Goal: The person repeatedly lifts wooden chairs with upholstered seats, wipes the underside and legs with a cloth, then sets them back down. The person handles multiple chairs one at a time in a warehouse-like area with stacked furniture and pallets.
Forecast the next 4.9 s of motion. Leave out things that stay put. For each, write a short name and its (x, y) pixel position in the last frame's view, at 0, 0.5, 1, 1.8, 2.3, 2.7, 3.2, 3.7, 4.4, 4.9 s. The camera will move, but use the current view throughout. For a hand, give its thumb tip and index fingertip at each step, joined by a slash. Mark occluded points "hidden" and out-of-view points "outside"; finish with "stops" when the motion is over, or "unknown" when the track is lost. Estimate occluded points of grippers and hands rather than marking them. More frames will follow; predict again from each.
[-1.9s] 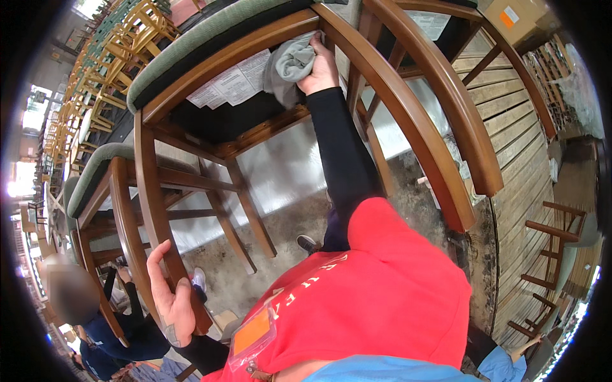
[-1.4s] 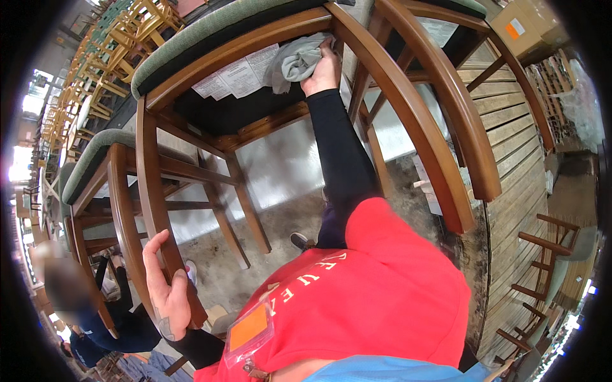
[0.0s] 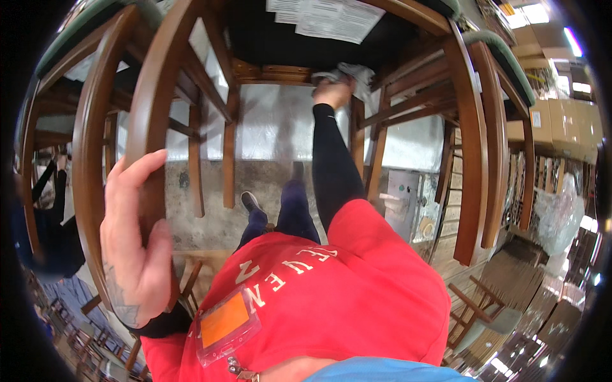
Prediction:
gray wiping cloth: (348, 76) (333, 78) (375, 100) (238, 93) (245, 115) (221, 210) outside (258, 105) (294, 114) (294, 114)
wooden chair with green upholstery: (469, 115) (469, 115) (469, 115) (469, 115) (469, 115) (469, 115) (469, 115) (469, 115) (469, 115) (487, 151)
wooden chair with green upholstery: (306, 53) (310, 55) (312, 55) (309, 63) (303, 58) (306, 53) (243, 39) stops
left hand: (150, 239)/(153, 159) (150, 238)/(140, 158) (155, 246)/(147, 171) (151, 243)/(146, 162) (149, 237)/(155, 158) (154, 214)/(156, 147) (131, 155)/(123, 103) (103, 192)/(97, 144) (428, 215)/(423, 209) (475, 181)/(478, 140)
right hand: (325, 81)/(341, 73) (307, 85)/(317, 70) (361, 89)/(362, 94) (222, 100)/(232, 102) (238, 142)/(239, 134) (229, 202)/(229, 196) (177, 4)/outside (276, 95)/(287, 89) (427, 239)/(424, 233) (434, 231)/(427, 227)

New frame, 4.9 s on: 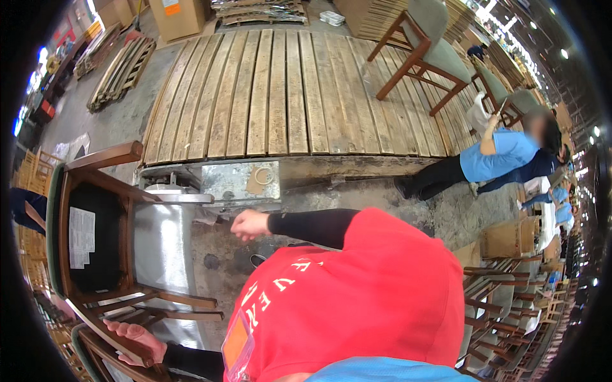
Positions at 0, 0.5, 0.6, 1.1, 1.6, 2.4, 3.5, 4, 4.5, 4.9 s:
wooden chair with green upholstery: (110, 244) (88, 239) (89, 237) (113, 216) (116, 215) (120, 139) (186, 37) (156, 65) stops
wooden chair with green upholstery: (110, 349) (110, 349) (110, 349) (110, 349) (110, 349) (110, 349) (110, 349) (110, 349) (110, 349) outside
left hand: (126, 357)/(106, 322) (132, 267)/(130, 256) (137, 238)/(140, 225) (178, 228)/(182, 212) (122, 295)/(134, 290) (58, 240)/(62, 234) (196, 120)/(197, 114) (214, 311)/(225, 316) outside outside
right hand: (231, 230)/(232, 233) (193, 146)/(191, 150) (158, 139)/(157, 144) (71, 196)/(82, 195) (69, 208)/(79, 212) (127, 54)/(127, 66) (249, 39)/(242, 44) (214, 209)/(223, 213) (111, 297)/(119, 302) (104, 359)/(113, 362)

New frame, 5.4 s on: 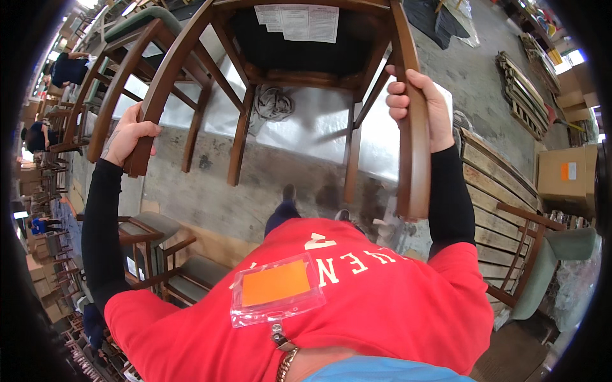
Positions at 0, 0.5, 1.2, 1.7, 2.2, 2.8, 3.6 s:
wooden chair with green upholstery: (301, 57) (417, 91) (431, 86) stops
wooden chair with green upholstery: (143, 72) (143, 72) (143, 72) (143, 72) (143, 72) (137, 71) (238, 48)
left hand: (156, 126)/(156, 107) (328, 135)/(315, 119) (304, 149)/(322, 154) (81, 177)/(89, 181) (64, 135)/(68, 141) (78, 135)/(78, 130) (121, 104)/(127, 95)
right hand: (412, 71)/(392, 69) (521, 153)/(502, 139) (459, 171)/(454, 169) (271, 173)/(272, 172) (182, 59)/(188, 63) (129, 68)/(135, 72) (304, 27)/(298, 34)

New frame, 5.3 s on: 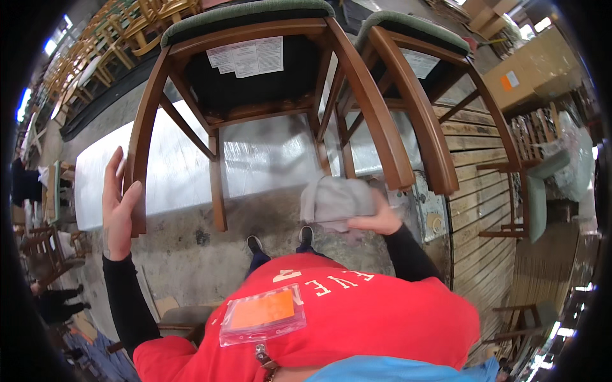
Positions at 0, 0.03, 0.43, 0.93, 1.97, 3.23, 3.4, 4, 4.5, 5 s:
gray wiping cloth: (337, 201) (342, 198) (398, 149) (371, 108) (339, 46) (393, 145) (348, 67) (155, 71) (152, 191) (150, 228)
wooden chair with green upholstery: (256, 94) (250, 96) (207, 101) (205, 87) (221, 77) (207, 90) (205, 86) (210, 92) stops
left hand: (137, 183)/(124, 148) (135, 187)/(123, 148) (162, 231)/(164, 221) (163, 238)/(160, 233) (159, 238)/(155, 238) (164, 236)/(158, 237) (165, 234)/(158, 235) (129, 254)/(104, 210) (84, 257)/(72, 230) (77, 206)/(78, 164)
right hand: (354, 221)/(350, 183) (360, 226)/(355, 181) (392, 177)/(414, 133) (376, 114)/(382, 75) (336, 37)/(354, 26) (382, 129)/(397, 107) (350, 57)/(363, 46) (164, 62)/(159, 42) (151, 172)/(134, 160) (158, 229)/(139, 202)

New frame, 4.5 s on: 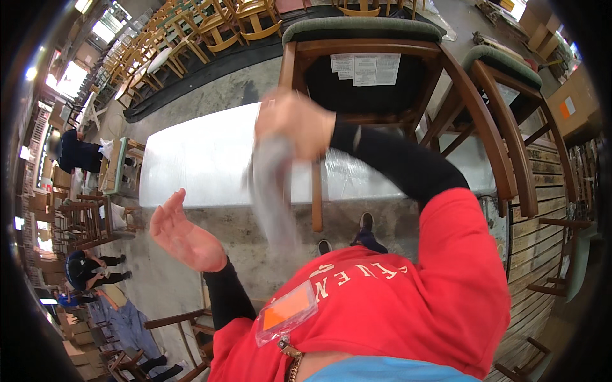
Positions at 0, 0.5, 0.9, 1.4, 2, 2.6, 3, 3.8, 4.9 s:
gray wiping cloth: (273, 181) (273, 218) (457, 118) (452, 115) (430, 145) (425, 156) (300, 124) (315, 154) (418, 89)
wooden chair with green upholstery: (368, 100) (368, 100) (410, 98) (409, 82) (399, 82) (383, 76) (372, 82) (365, 77) (401, 82)
left hand: (177, 238)/(162, 204) (202, 181)/(201, 133) (311, 167)/(322, 130) (316, 167)/(305, 139) (318, 173)/(309, 148) (319, 179)/(320, 148) (332, 177)/(324, 150) (338, 177)/(327, 151) (312, 151)/(312, 114)
right hand: (281, 162)/(264, 145) (287, 222)/(269, 190) (457, 110)/(446, 108) (451, 109)/(461, 101) (426, 135)/(439, 134) (412, 150)/(417, 148) (284, 122)/(294, 112) (304, 152)/(311, 139) (421, 85)/(424, 82)

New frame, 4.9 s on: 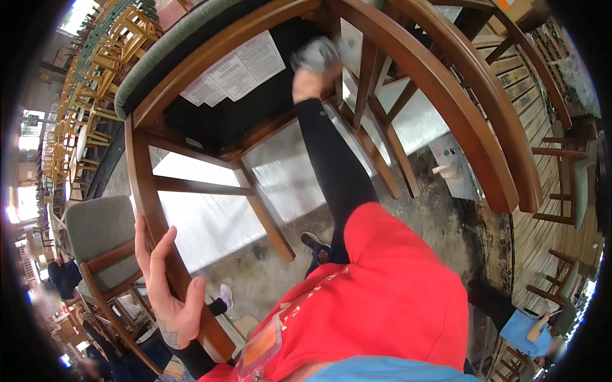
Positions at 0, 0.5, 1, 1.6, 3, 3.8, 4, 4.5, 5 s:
gray wiping cloth: (318, 55) (328, 73) (244, 51) (163, 100) (180, 140) (232, 149) (229, 152) (295, 115) (244, 142)
wooden chair with green upholstery: (249, 110) (257, 104) (254, 101) (243, 102) (210, 128) (213, 128) (210, 134) (198, 146) (222, 132)
left hand: (197, 280)/(171, 231) (197, 286)/(172, 237) (195, 286)/(175, 234) (195, 286)/(179, 237) (192, 290)/(184, 240) (189, 280)/(182, 241) (188, 282)/(179, 243) (186, 283)/(178, 241) (185, 283)/(173, 239)
right hand: (318, 50)/(322, 42) (336, 70)/(331, 59) (219, 51)/(237, 22) (167, 116)/(154, 95) (177, 147)/(165, 145) (236, 168)/(228, 164) (231, 180)/(219, 173) (289, 124)/(284, 135) (242, 160)/(233, 150)

